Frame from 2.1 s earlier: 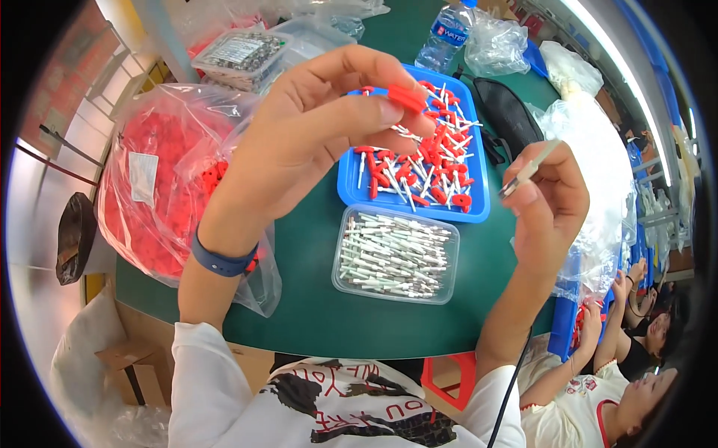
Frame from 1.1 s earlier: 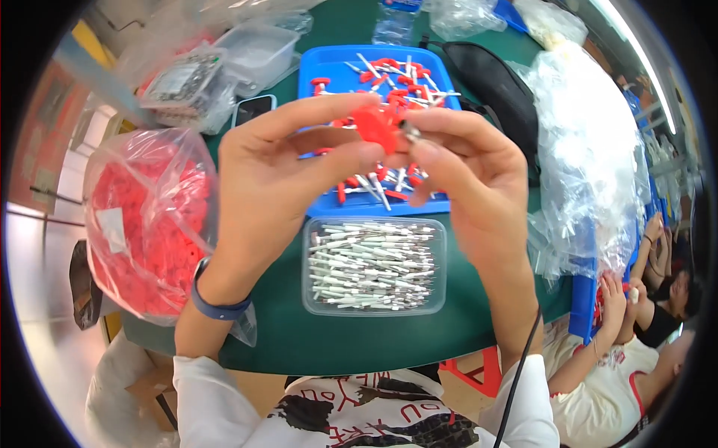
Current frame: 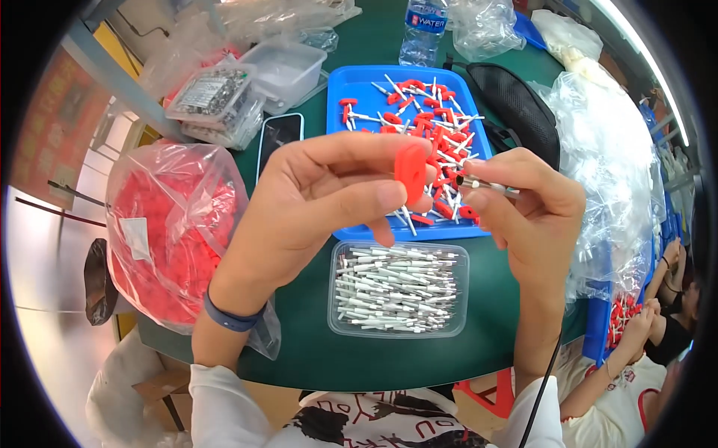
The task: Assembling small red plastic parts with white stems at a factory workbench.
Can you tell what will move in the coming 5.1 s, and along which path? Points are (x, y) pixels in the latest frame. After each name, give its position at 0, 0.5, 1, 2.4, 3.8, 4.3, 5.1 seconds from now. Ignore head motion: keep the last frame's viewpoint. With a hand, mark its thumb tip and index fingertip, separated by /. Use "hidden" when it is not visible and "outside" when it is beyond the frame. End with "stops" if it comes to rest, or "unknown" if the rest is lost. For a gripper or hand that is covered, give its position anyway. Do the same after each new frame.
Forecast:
red oval plastic part: (412, 174) (427, 180) (427, 192) (417, 178) hidden hidden hidden
white stem with metal tip: (489, 186) (476, 194) (471, 194) (437, 181) hidden hidden hidden
white stem with metal tip: hidden hidden hidden hidden hidden (375, 243) (535, 180)
left hand: (399, 186)/(414, 139) (407, 202)/(421, 151) (408, 214)/(416, 171) (401, 197)/(409, 159) (194, 263)/(199, 255) (208, 265)/(200, 254) (342, 148)/(383, 139)
right hand: (471, 199)/(472, 163) (456, 205)/(452, 172) (449, 205)/(453, 185) (441, 190)/(436, 169) (385, 287)/(385, 277) (407, 249)/(411, 231) (523, 184)/(495, 158)

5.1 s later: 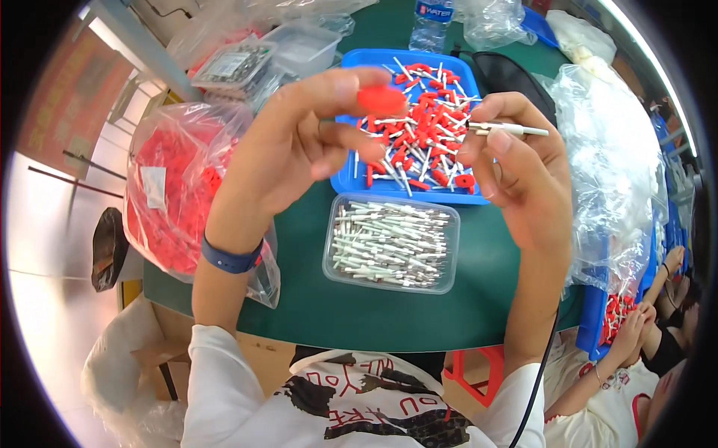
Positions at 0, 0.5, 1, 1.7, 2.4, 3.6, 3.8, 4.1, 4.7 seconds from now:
red oval plastic part: (381, 101) (425, 142) (422, 137) (420, 143) (418, 132) (434, 137) (455, 103) hidden hidden
white stem with metal tip: (508, 129) (484, 125) (466, 134) (444, 145) (453, 144) hidden hidden hidden hidden
left hand: (345, 97)/(381, 98) (407, 147)/(424, 111) (407, 122)/(423, 115) (407, 141)/(418, 125) (406, 145)/(412, 123) (409, 157)/(422, 118) (394, 163)/(390, 140) (230, 204)/(223, 196) (197, 204)/(194, 189)
right hand: (497, 130)/(472, 111) (472, 124)/(455, 110) (458, 140)/(441, 127) (447, 152)/(442, 137) (435, 142)/(435, 133) (451, 141)/(446, 126) (465, 114)/(465, 109) (462, 111)/(463, 96) (370, 229)/(368, 226)

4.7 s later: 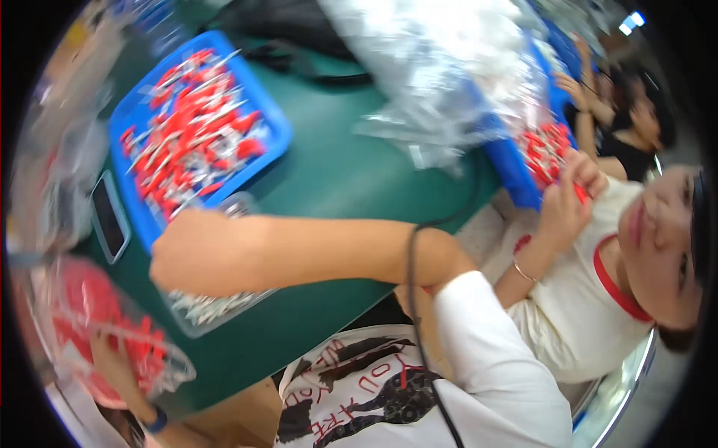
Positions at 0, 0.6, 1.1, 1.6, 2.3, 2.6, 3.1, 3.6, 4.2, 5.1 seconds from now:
red oval plastic part: hidden hidden (67, 253) (100, 176) (85, 176) (109, 172) (102, 180) (108, 174) (112, 170) (107, 168)
white stem with metal tip: hidden (123, 261) (111, 153) (109, 119) (122, 133) (124, 152) (126, 157) (132, 148) (134, 152) (120, 160)
left hand: (115, 337)/(105, 328) (98, 344)/(92, 338) (71, 286)/(57, 246) (103, 212)/(90, 154) (100, 200)/(61, 154) (116, 200)/(92, 139) (107, 210)/(96, 152) (119, 212)/(99, 156) (112, 198)/(103, 157) (115, 193)/(101, 164)
right hand: (195, 274)/(194, 272) (158, 251)/(148, 237) (116, 158)/(103, 132) (116, 121)/(100, 115) (129, 135)/(111, 133) (128, 156)/(116, 142) (137, 157)/(122, 142) (140, 154)/(125, 135) (144, 153)/(125, 140) (134, 161)/(117, 154)

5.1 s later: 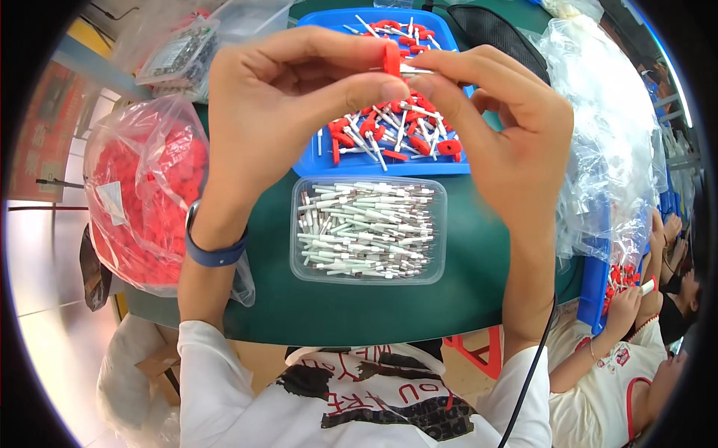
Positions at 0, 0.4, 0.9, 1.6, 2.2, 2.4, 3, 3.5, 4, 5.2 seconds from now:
red oval plastic part: (392, 60) (346, 129) hidden hidden hidden hidden hidden hidden hidden hidden
white stem with metal tip: (417, 71) (372, 144) hidden hidden hidden hidden hidden hidden hidden hidden
red oval plastic part: hidden hidden hidden hidden (342, 98) (462, 73) (403, 28) (398, 34) (412, 57) (415, 60)
white stem with metal tip: hidden hidden hidden (396, 131) (414, 62) (537, 54) (468, 44) (449, 53) (433, 69) (430, 67)
left hand: (380, 89)/(382, 50) (338, 151)/(340, 114) (187, 213)/(181, 205) (187, 227)/(185, 217) (302, 82)/(328, 78) (437, 59)/(452, 42) (354, 14)/(387, 9) (346, 20)/(383, 20) (380, 54)/(395, 40) (400, 73)/(407, 50)
right hand: (432, 86)/(420, 63) (393, 144)/(383, 129) (349, 199)/(346, 185) (389, 131)/(389, 123) (469, 87)/(397, 59) (558, 76)/(510, 34) (490, 65)/(460, 31) (473, 72)/(462, 39) (448, 79)/(440, 56) (439, 79)/(439, 69)

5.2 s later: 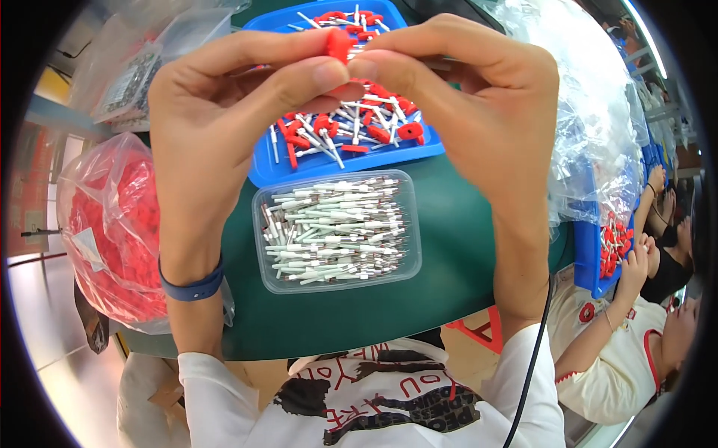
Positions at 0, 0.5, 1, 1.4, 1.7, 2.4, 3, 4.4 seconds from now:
red oval plastic part: (338, 47) (337, 23) hidden hidden hidden hidden hidden hidden
red oval plastic part: hidden hidden hidden hidden hidden hidden (120, 56) (329, 80)
white stem with metal tip: hidden hidden hidden hidden hidden hidden (548, 85) (404, 76)
left hand: (321, 65)/(329, 38) (305, 43)/(313, 17) (75, 259)/(73, 236) (171, 242)/(163, 239) (166, 243)/(160, 242) (136, 243)/(126, 224) (81, 71)/(140, 8) (301, 128)/(297, 44)
right hand: (370, 62)/(368, 51) (368, 63)/(363, 44) (357, 88)/(348, 61) (327, 190)/(316, 174) (332, 228)/(329, 217) (348, 231)/(340, 215) (559, 82)/(557, 72) (415, 78)/(393, 56)

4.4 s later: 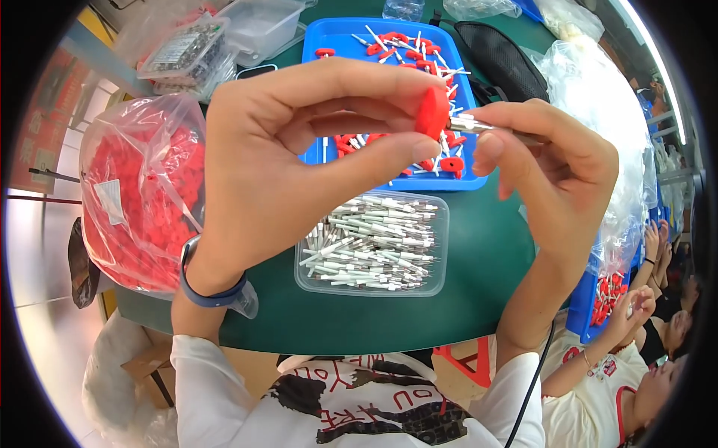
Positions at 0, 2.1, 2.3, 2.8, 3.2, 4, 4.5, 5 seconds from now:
red oval plastic part: hidden hidden hidden hidden hidden (208, 184) (428, 147) (403, 148)
white stem with metal tip: hidden hidden hidden hidden hidden (418, 162) (468, 155) (443, 152)
left hand: (396, 147)/(412, 74) (153, 127)/(154, 97) (181, 221)/(176, 212) (214, 238)/(212, 223) (215, 236)/(214, 220) (198, 211)/(206, 142) (407, 179)/(433, 108) (386, 187)/(398, 124)
right hand: (493, 132)/(480, 108) (458, 96)/(462, 90) (455, 92)/(460, 71) (406, 153)/(401, 129) (352, 242)/(344, 231) (422, 170)/(407, 138) (478, 173)/(480, 138) (448, 168)/(446, 143)

